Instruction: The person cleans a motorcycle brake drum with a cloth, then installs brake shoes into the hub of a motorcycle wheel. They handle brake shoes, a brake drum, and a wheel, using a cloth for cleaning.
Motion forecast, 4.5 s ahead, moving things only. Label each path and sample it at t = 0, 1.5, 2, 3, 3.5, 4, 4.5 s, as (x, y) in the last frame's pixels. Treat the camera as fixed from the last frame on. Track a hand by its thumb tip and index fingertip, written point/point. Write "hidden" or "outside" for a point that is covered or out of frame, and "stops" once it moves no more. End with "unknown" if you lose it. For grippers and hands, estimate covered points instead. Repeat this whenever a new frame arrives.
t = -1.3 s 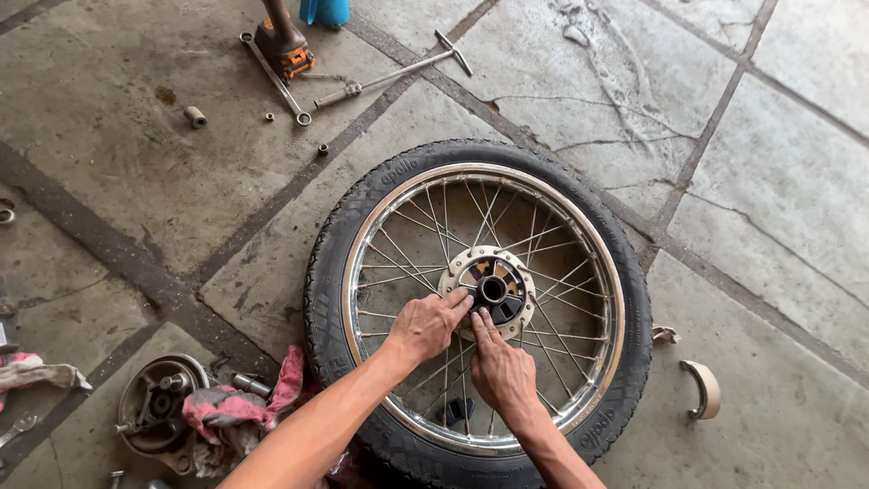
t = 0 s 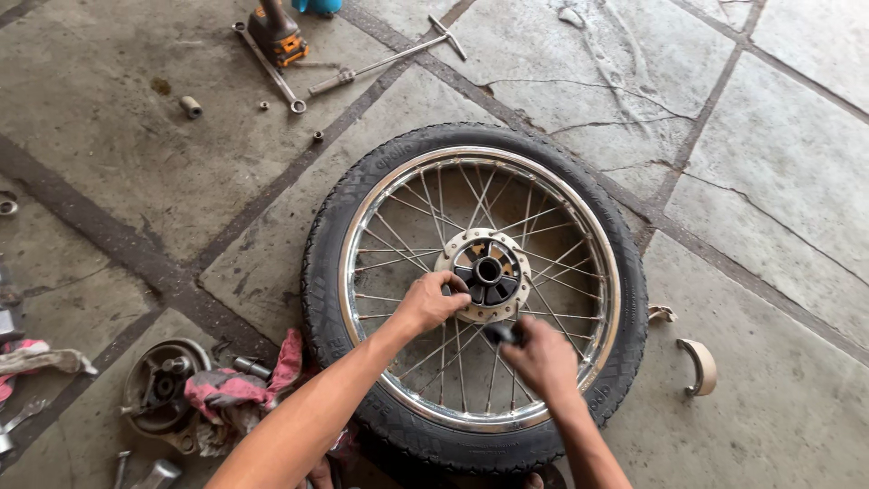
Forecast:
black rubber hub damper: (501, 333) (520, 299) (517, 307) (508, 294) (527, 273) (520, 279) (515, 280)
left hand: (468, 299)/(464, 287) (466, 264)/(482, 221) (450, 263)/(487, 236) (454, 266)/(470, 251) (456, 270)/(467, 254) (519, 275)/(516, 259) (506, 287)/(521, 275)
right hand: (504, 351)/(513, 342) (519, 275)/(512, 268) (512, 285)/(511, 277) (498, 284)/(493, 272) (525, 284)/(516, 254) (515, 289)/(535, 238) (510, 294)/(520, 269)

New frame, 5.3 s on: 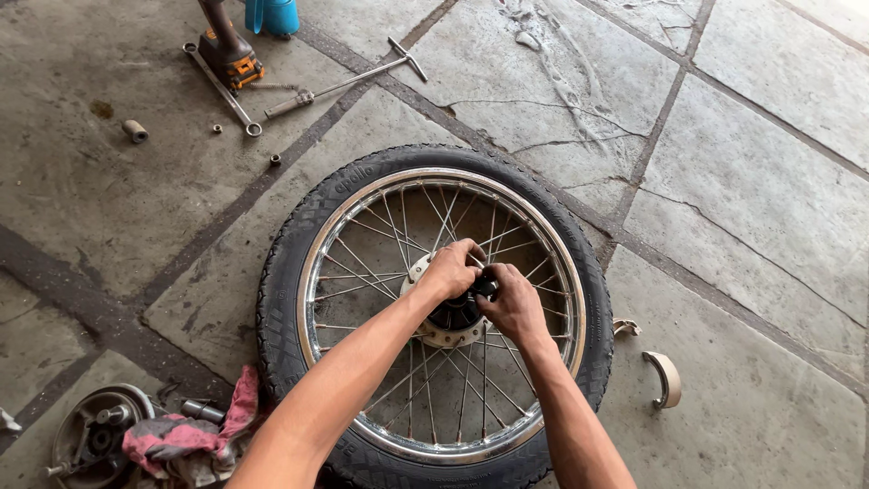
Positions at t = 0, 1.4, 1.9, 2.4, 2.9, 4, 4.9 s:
left hand: (479, 270)/(480, 256) (460, 278)/(478, 275) (473, 275)/(473, 270) (474, 280)/(467, 278) (460, 287)/(461, 288) (458, 311)/(468, 294) (474, 294)/(468, 280)
right hand: (481, 296)/(488, 272) (483, 295)/(486, 278) (486, 294)/(489, 279) (486, 297)/(489, 287) (484, 305)/(483, 290) (481, 329)/(478, 303) (509, 321)/(502, 304)

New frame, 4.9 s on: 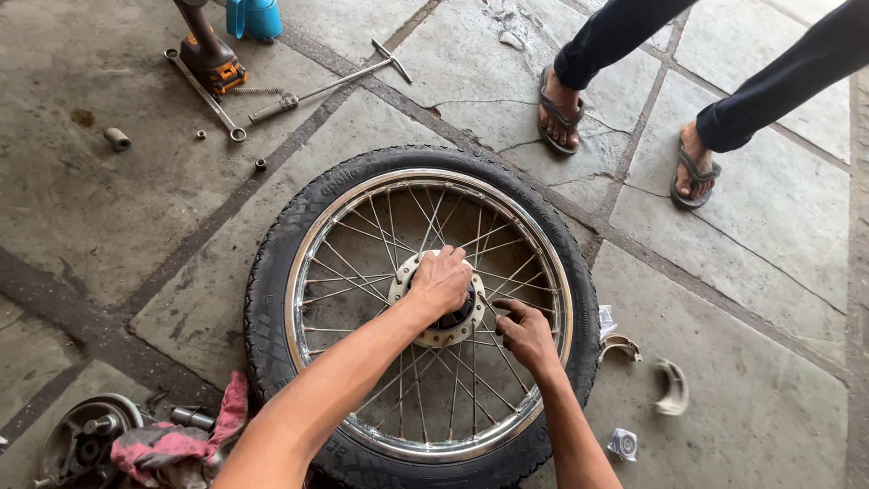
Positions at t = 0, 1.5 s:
left hand: (464, 293)/(457, 279) (453, 277)/(463, 274)

